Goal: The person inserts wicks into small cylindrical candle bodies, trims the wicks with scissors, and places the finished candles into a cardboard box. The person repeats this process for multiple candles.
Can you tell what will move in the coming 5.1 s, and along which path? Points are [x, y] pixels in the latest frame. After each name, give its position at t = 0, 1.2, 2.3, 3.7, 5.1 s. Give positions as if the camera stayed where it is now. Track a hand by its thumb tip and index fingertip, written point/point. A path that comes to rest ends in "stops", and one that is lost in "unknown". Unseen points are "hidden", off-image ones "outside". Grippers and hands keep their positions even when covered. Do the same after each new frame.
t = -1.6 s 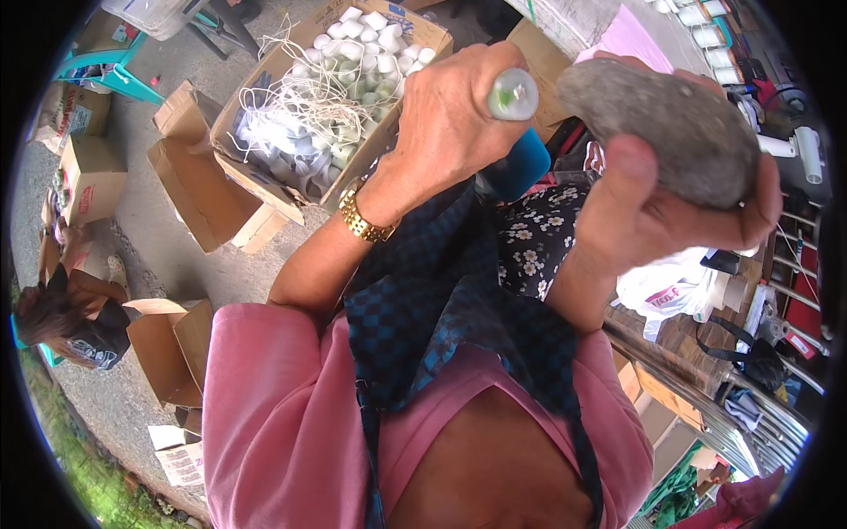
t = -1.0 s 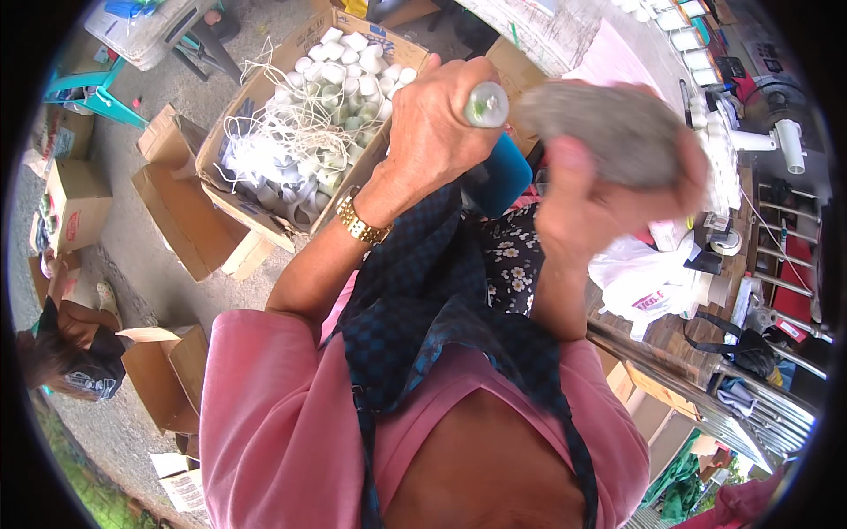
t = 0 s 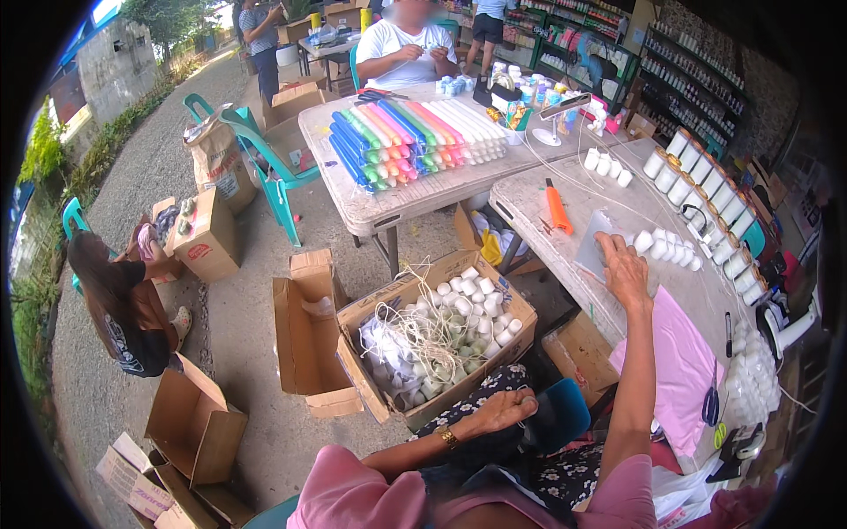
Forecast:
small greenish-white candle: [527, 402] [563, 405] [597, 325] stops
white wick string: hidden [644, 431] [672, 332] hidden [665, 313]
orange utility knife: [557, 208] [557, 208] [557, 208] [647, 307] [608, 347]
left hand: [534, 402]/[527, 407] [559, 416]/[580, 399] [601, 334]/[610, 312] [599, 334]/[608, 302] [593, 338]/[609, 321]
right hand: [611, 274]/[601, 238] [600, 439]/[597, 428] [726, 409]/[726, 405] [645, 321]/[655, 294] [597, 381]/[617, 349]

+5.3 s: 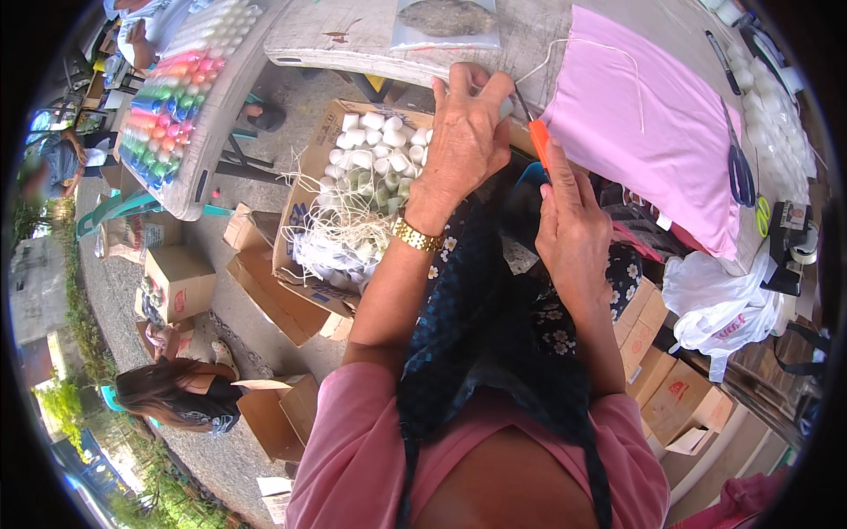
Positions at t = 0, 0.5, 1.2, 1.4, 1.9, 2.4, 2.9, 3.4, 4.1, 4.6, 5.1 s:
small greenish-white candle: [502, 106] [487, 111] [527, 225] [586, 245] [595, 212] outside outside stops
white wick string: [580, 41] [604, 49] stops
orange utility knife: [539, 138] [593, 151] [693, 133] stops
left hand: [502, 121]/[510, 89] [498, 123]/[493, 79] [476, 159]/[528, 152] [490, 197]/[517, 166] outside [268, 222]/[266, 203] [380, 178]/[378, 173] [364, 190]/[359, 178] [323, 252]/[310, 246] [306, 188]/[295, 182] [305, 250]/[294, 245]
right hand: [546, 187]/[555, 133] [597, 178]/[609, 132] [536, 242]/[548, 195] [610, 268]/[598, 211] [618, 225]/[608, 169] outside [471, 94]/[452, 84] [410, 189]/[400, 187] [481, 216]/[472, 211] [509, 215]/[498, 206] [505, 208]/[497, 202]

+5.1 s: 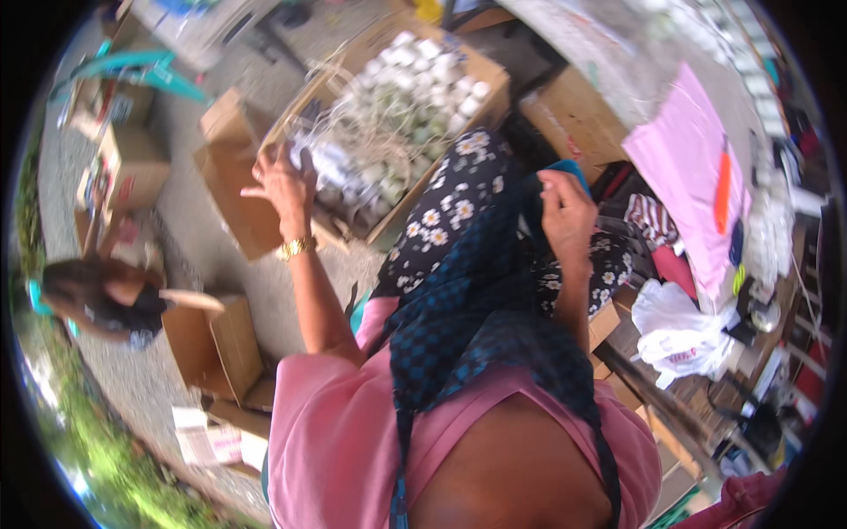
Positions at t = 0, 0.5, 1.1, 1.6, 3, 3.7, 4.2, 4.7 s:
left hand: [304, 153]/[293, 143] [394, 127]/[395, 120] [407, 103]/[393, 90] [402, 91]/[392, 90] [586, 215]/[590, 197] [581, 208]/[574, 193] [577, 191]/[571, 183] [563, 213]/[577, 170]
right hand: [553, 182]/[548, 173] [647, 170]/[648, 154] [651, 126]/[655, 111] [659, 117]/[663, 114] [601, 193]/[589, 193] [598, 201]/[596, 197] [601, 199]/[597, 193] [601, 211]/[596, 208]

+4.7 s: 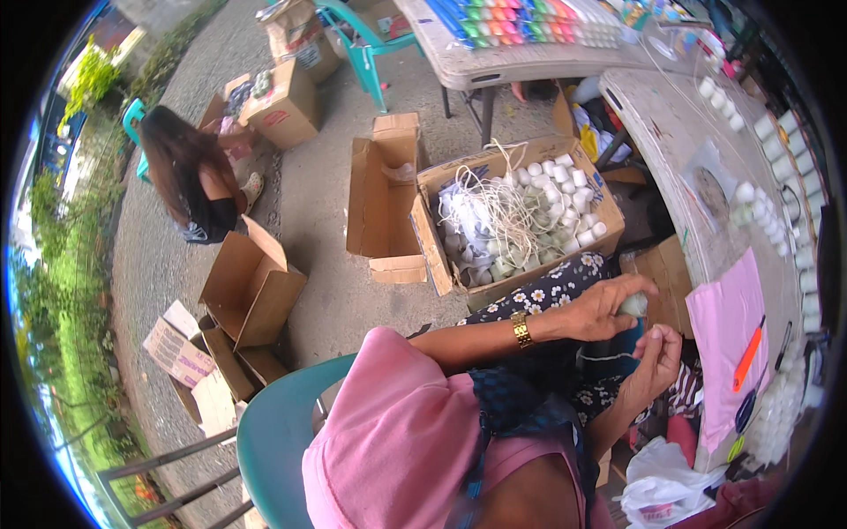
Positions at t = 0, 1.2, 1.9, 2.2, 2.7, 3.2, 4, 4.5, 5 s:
small greenish-white candle: [633, 305] [648, 307] [645, 316] [642, 317] [637, 313] [639, 317] [643, 323] [633, 317] [633, 320]
white wick string: [611, 357] [630, 344] [627, 341] [624, 346] [619, 343] [609, 356] [612, 354] [628, 358] [622, 371]
left hand: [631, 323]/[652, 294] [630, 307]/[679, 281] [625, 310]/[669, 300] [624, 311]/[669, 304] [620, 309]/[652, 301] [630, 324]/[649, 312] [629, 340]/[661, 319] [627, 339]/[659, 309] [625, 343]/[654, 314]

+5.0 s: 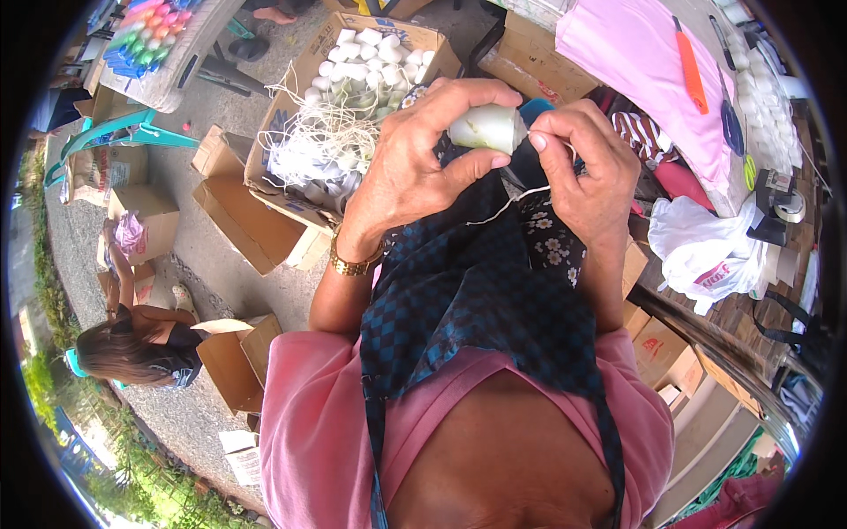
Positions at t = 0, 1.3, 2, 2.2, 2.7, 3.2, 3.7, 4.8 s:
small greenish-white candle: [484, 128] hidden [500, 124] [503, 125] [504, 127] [499, 141] [386, 123] [479, 166]
white wick string: [524, 194] [531, 176] [540, 163] [527, 186] [529, 180] [534, 181] [560, 200] [524, 206]
right hand: [537, 132]/[542, 125] [542, 131]/[551, 126] [549, 120]/[558, 122] [548, 123]/[555, 126] [548, 123]/[552, 127] [529, 130]/[532, 130] [555, 135]/[553, 144] [516, 138]/[524, 130]

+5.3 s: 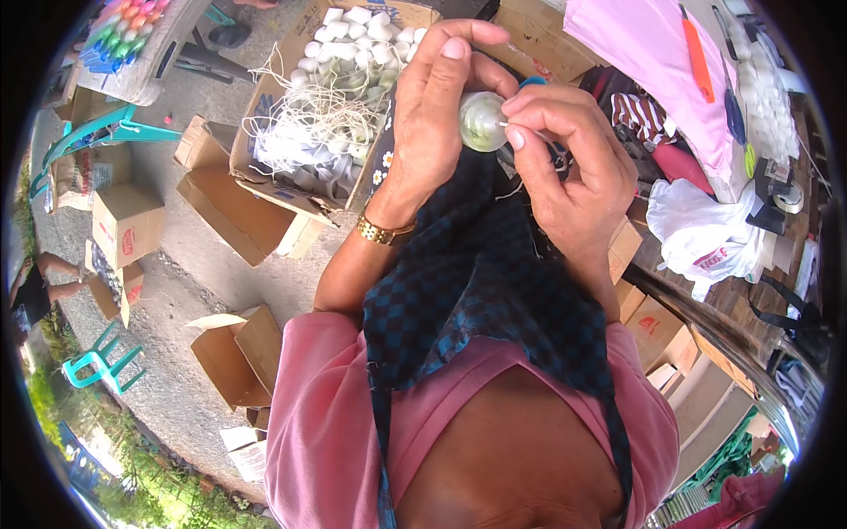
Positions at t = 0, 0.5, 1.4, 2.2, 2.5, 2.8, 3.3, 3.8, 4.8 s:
small greenish-white candle: [483, 122] [475, 117] [488, 111] [500, 119] [505, 122] [509, 120] [513, 119] [507, 99] [501, 164]
white wick string: [540, 138] [495, 168] [524, 164] [554, 139] [554, 138] [526, 211] [522, 189] [535, 175] [542, 178]
left hand: [450, 36]/[500, 39] [442, 34]/[484, 37] [467, 29]/[485, 35] unknown
right hand: [511, 120]/[523, 111] [501, 117]/[510, 109] [529, 126]/[534, 114] [533, 132]/[544, 124] [531, 130]/[545, 125] [532, 132]/[542, 127] [532, 131]/[541, 126] [536, 109]/[538, 112] [537, 135]/[540, 127]

